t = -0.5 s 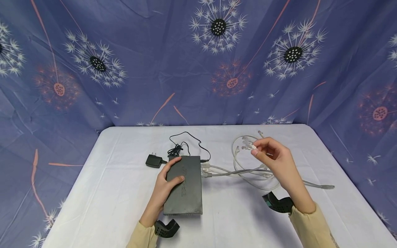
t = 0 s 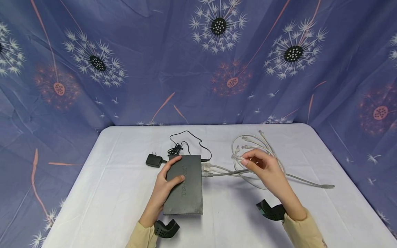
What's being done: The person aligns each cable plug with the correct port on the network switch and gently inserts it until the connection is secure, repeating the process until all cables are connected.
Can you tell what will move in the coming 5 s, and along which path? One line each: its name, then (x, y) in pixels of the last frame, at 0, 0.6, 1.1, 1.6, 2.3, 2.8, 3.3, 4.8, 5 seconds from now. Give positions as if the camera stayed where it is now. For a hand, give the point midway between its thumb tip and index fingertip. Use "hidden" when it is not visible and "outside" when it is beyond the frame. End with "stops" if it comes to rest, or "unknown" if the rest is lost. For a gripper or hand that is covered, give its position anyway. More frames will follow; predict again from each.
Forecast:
light gray ethernet cable: (280, 167) (280, 173) (277, 177) (275, 179) (276, 180) (276, 180) (275, 180) (278, 183) (278, 183)
right hand: (246, 160) (234, 171) (228, 175) (221, 180) (218, 180) (218, 179) (218, 179) (217, 187) (216, 187)

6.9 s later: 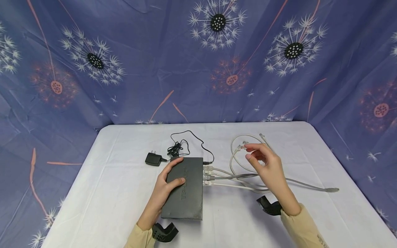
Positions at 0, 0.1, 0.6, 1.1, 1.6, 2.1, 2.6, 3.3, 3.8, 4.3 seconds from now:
light gray ethernet cable: (253, 185) (253, 185) (253, 185) (253, 185) (253, 185) (253, 185) (253, 185) (259, 172) (262, 171) (263, 168)
right hand: (249, 152) (251, 150) (258, 145) (261, 143) (259, 144) (259, 146) (258, 146) (257, 148) (259, 145) (262, 141)

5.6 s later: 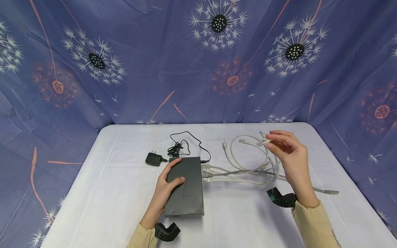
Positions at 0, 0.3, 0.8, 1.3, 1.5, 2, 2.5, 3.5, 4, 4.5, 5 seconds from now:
light gray ethernet cable: (267, 167) (267, 168) (269, 168) (271, 167) (270, 167) (268, 169) (267, 171) (265, 172) (265, 173) (265, 174) (266, 177)
right hand: (272, 140) (266, 144) (248, 157) (238, 165) (233, 170) (226, 178) (224, 181) (220, 184) (218, 186) (217, 187) (216, 189)

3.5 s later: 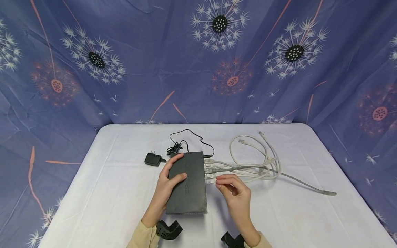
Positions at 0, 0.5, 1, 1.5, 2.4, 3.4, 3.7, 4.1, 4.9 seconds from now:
light gray ethernet cable: (265, 172) (266, 174) (266, 175) (266, 178) (265, 179) (264, 183) stops
right hand: (220, 185) (218, 186) (217, 187) (216, 189) (215, 191) (221, 191) (229, 184) (243, 170) (270, 148)

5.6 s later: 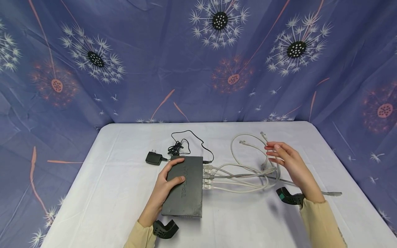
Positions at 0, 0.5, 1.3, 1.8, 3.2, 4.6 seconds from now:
light gray ethernet cable: (234, 140) (234, 140) (234, 140) (234, 140) (237, 143) (240, 162)
right hand: (274, 146) (274, 148) (274, 152) (272, 153) (271, 151) (262, 158)

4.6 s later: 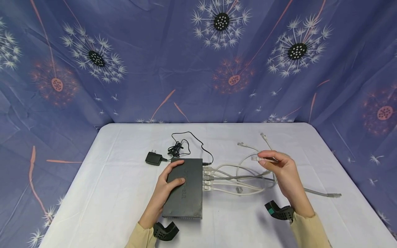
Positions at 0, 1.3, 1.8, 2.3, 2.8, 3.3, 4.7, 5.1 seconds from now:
light gray ethernet cable: (241, 163) (232, 168) (231, 167) (240, 167) (251, 168) (256, 171) (263, 173) (264, 173)
right hand: (263, 159) (246, 171) (242, 176) (240, 180) (232, 187) (226, 193) (218, 192) (219, 191)

